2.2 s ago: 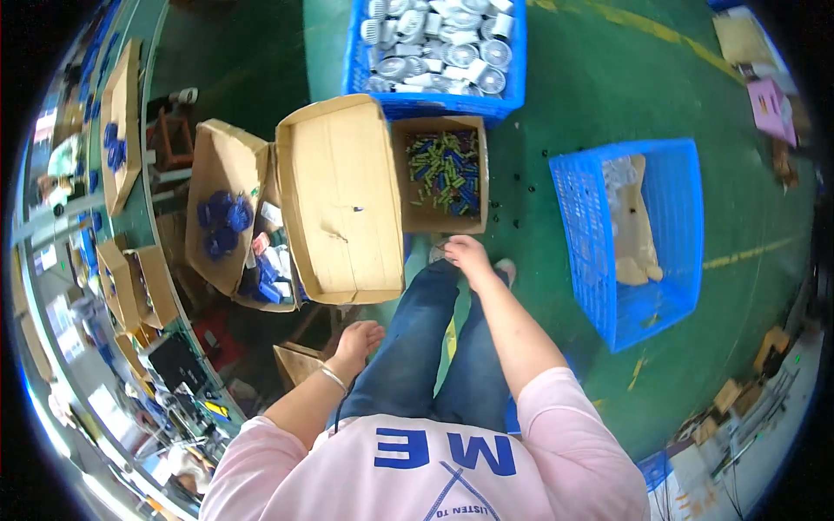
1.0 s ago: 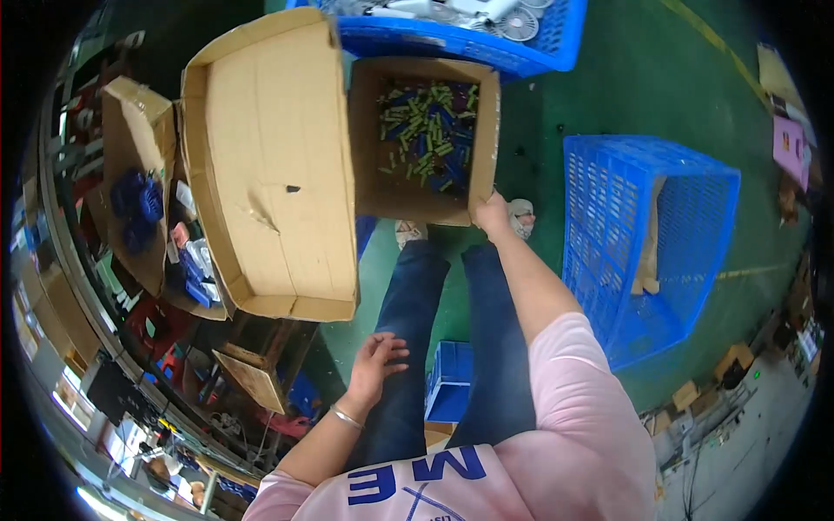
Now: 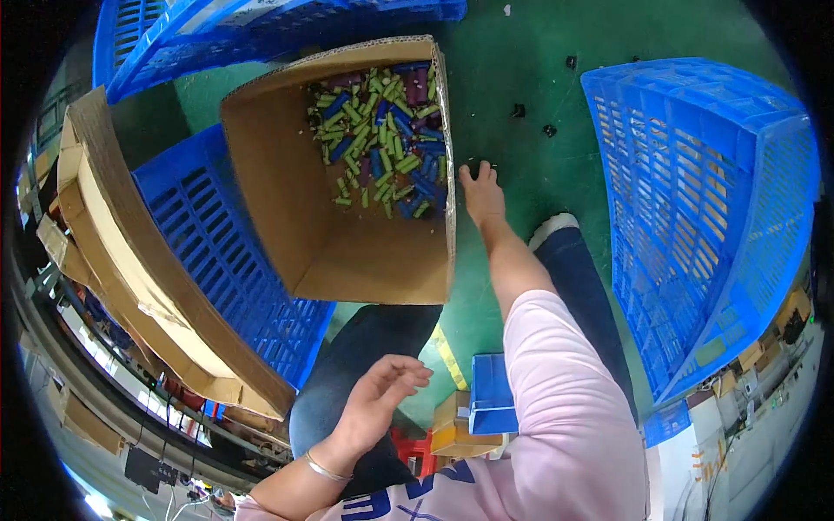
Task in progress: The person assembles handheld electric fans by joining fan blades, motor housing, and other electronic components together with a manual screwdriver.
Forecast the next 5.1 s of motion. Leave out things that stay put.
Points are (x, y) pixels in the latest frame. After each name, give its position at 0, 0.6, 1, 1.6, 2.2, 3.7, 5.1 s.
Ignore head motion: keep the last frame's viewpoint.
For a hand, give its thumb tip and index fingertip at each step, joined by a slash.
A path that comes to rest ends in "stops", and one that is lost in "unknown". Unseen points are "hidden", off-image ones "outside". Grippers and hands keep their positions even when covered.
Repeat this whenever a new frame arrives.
cardboard box of batteries: (349, 176) (349, 176) (349, 176) (349, 176) (349, 176) (582, 382) (627, 391)
blue crate full of white fans: (248, 26) (248, 26) (248, 26) (248, 26) (248, 26) outside (314, 15)
small black plastic pieces: (521, 117) (538, 117) (514, 98) (534, 137) (546, 442) hidden hidden
left hand: (411, 376)/(420, 368) (424, 372)/(428, 364) (428, 358)/(432, 351) (442, 359)/(446, 354) (413, 410)/(414, 401) outside/(250, 13) (364, 173)/(351, 137)
right hand: (467, 180)/(472, 165) (533, 125)/(534, 113) (507, 120)/(497, 104) (519, 143)/(516, 133) (537, 446)/(537, 446) (640, 464)/(650, 432) (630, 497)/(646, 475)

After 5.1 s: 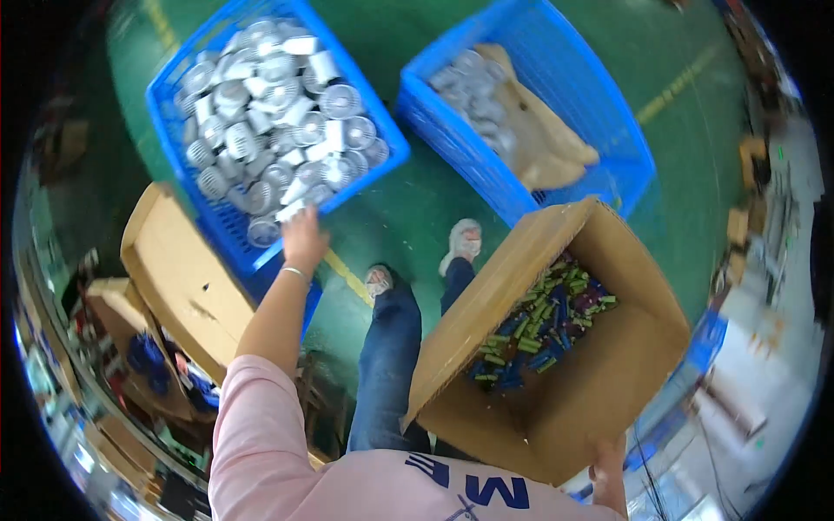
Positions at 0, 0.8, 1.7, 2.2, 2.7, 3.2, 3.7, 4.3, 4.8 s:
cardboard box of batteries: (547, 341) (463, 467) (408, 407) (439, 394) stops
blue crate full of white fans: (274, 130) (278, 127) (304, 136) (280, 125) (286, 136) (292, 155) (294, 146) (283, 137) (285, 147)
blue crate with brown paper and a few fans: (524, 115) (524, 115) (524, 115) (524, 115) (524, 115) (517, 74) (498, 138) (482, 134) (482, 134)
left hand: (319, 228)/(308, 208) (300, 217)/(288, 198) (324, 228)/(313, 195) (295, 247)/(290, 193) (313, 265)/(332, 225) (320, 271)/(343, 227) (319, 266)/(342, 226) (273, 303)/(275, 275) (260, 296)/(261, 277)
right hand: (595, 437)/(612, 418) (448, 512)/(447, 505) (375, 428)/(375, 426) (437, 369)/(453, 366) (531, 136)/(557, 111) (529, 127)/(528, 107) (470, 251)/(477, 225) (309, 318)/(339, 306) (331, 239)/(362, 231)

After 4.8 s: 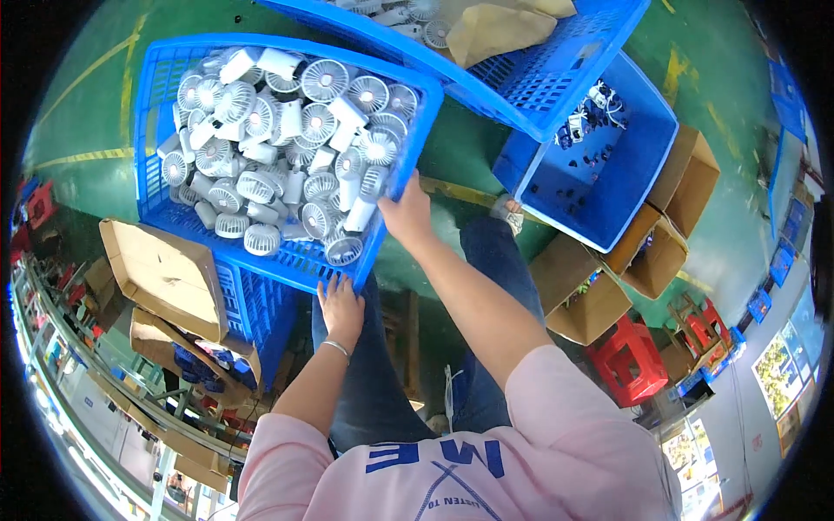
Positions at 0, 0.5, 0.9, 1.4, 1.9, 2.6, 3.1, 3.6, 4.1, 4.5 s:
blue crate full of white fans: (284, 156) (302, 164) (310, 169) (307, 165) (300, 156) (291, 156) stops
wooden stool: (403, 352) (403, 352) (387, 366) (406, 357) (434, 298) (415, 350) stops
white handheld fan: hidden hidden hidden hidden hidden (394, 179) (359, 224) (386, 325) (416, 351) (413, 348)
left hand: (358, 297)/(348, 280) (407, 307)/(394, 290) (360, 281)/(353, 268) (384, 303)/(372, 281) (422, 316)/(393, 290) (399, 328)/(397, 307) (358, 298)/(366, 284) (396, 314)/(403, 295) (412, 336)/(429, 337) (404, 334)/(425, 341)
right hand: (381, 198)/(406, 171) (433, 206)/(447, 187) (398, 395)/(390, 366) (406, 383)/(403, 349) (465, 309)/(461, 299) (400, 200)/(394, 183) (384, 241)/(393, 223) (408, 356)/(390, 356) (420, 358)/(414, 347) (417, 349)/(409, 344)

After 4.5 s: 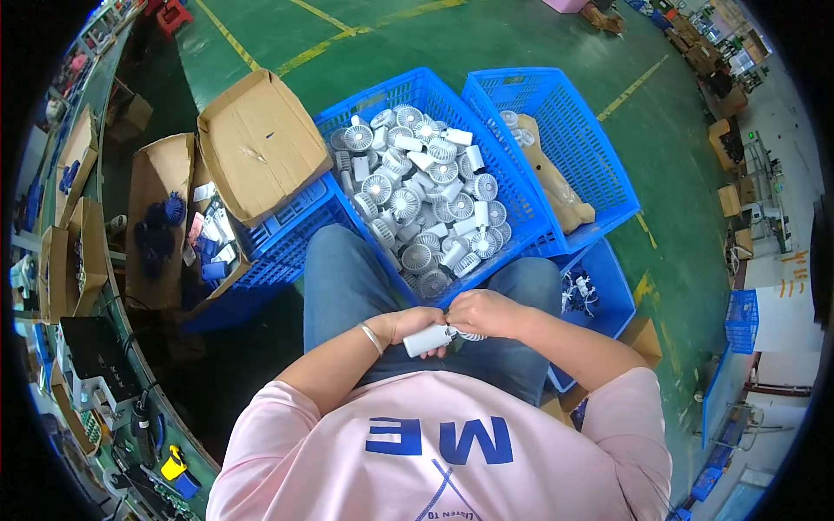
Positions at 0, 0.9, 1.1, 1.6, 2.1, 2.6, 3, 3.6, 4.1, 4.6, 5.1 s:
white handheld fan: (446, 336) (453, 316) (451, 329) (434, 295) (448, 281) (440, 265) (429, 265) (403, 254) (493, 253) (572, 306) (579, 322)
left hand: (444, 322)/(451, 342) (441, 303)/(435, 272) (443, 314)/(440, 278) (421, 274)/(431, 279) (446, 284)/(449, 288) (447, 272)/(430, 244) (439, 282)/(434, 266) (410, 263)/(410, 256) (500, 249)/(498, 252) (570, 323)/(567, 303) (584, 337)/(574, 323)
right hand: (458, 329)/(454, 322) (443, 308)/(463, 297) (435, 307)/(439, 308) (525, 269)/(507, 274) (435, 308)/(449, 293) (439, 301)/(443, 289) (434, 298)/(434, 288) (475, 321)/(474, 311) (498, 421)/(500, 419) (563, 409)/(560, 411) (542, 426)/(540, 429)

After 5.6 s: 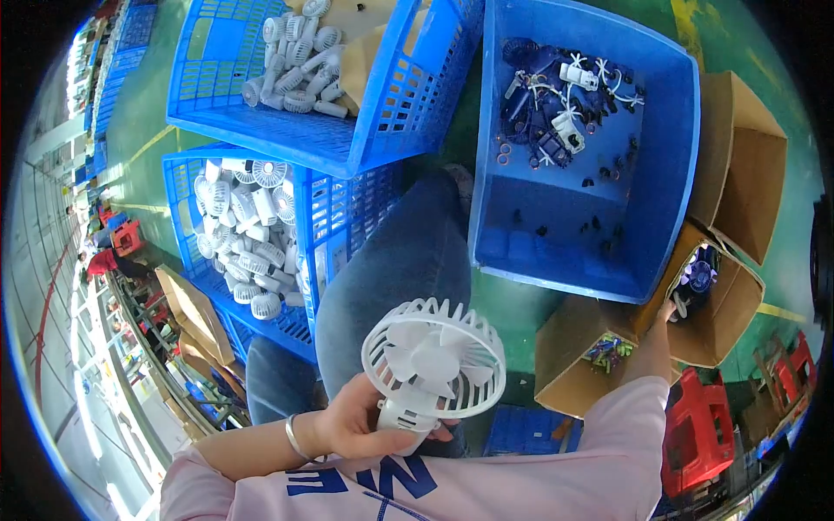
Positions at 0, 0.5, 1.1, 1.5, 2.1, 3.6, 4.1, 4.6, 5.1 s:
white handheld fan: (424, 378) (402, 335) (226, 420) (246, 455) (253, 457) (344, 57) hidden hidden hidden
round white fan grille: (689, 302) (708, 302) (236, 452) (218, 459) (223, 463) (321, 63) hidden hidden hidden
white handheld fan: hidden hidden hidden hidden hidden (312, 274) (312, 294) (268, 384) (311, 418)
left hand: (408, 435)/(436, 368) (415, 395)/(420, 321) (249, 456)/(231, 406) (256, 477)/(236, 434) (259, 477)/(253, 443) (318, 340)/(330, 331) (307, 338)/(328, 332) (291, 372)/(304, 365) (311, 393)/(333, 405)
right hand: (661, 285)/(662, 288) (705, 315)/(719, 316) (282, 454)/(237, 422) (256, 461)/(205, 434) (265, 464)/(211, 440) (343, 70)/(347, 59) (325, 280)/(314, 272) (271, 383)/(261, 377) (317, 401)/(320, 397)

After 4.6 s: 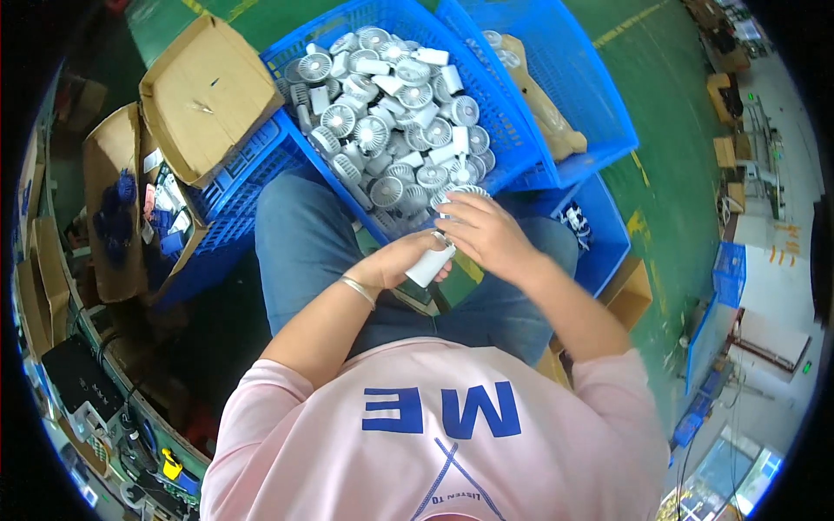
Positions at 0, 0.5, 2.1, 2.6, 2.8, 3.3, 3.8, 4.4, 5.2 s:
white handheld fan: (446, 237) (454, 295) (434, 223) (574, 153) (566, 146) (485, 207) (541, 119) hidden hidden
white handheld fan: hidden hidden hidden (443, 201) (443, 201) (443, 201) (443, 201) (440, 199) (436, 273)
left hand: (442, 245)/(452, 247) (451, 273)/(462, 294) (415, 220)/(415, 226) (421, 243)/(411, 239) (423, 244)/(415, 241) (413, 218)/(424, 231) (422, 235)/(422, 241) (423, 243)/(412, 218) (438, 255)/(450, 272)
right hand: (455, 239)/(447, 226) (470, 281)/(476, 278) (484, 232)/(475, 239) (572, 146)/(563, 157) (566, 139)/(556, 148) (487, 214)/(480, 221) (499, 145)/(501, 147) (461, 203)/(456, 185) (453, 257)/(458, 254)

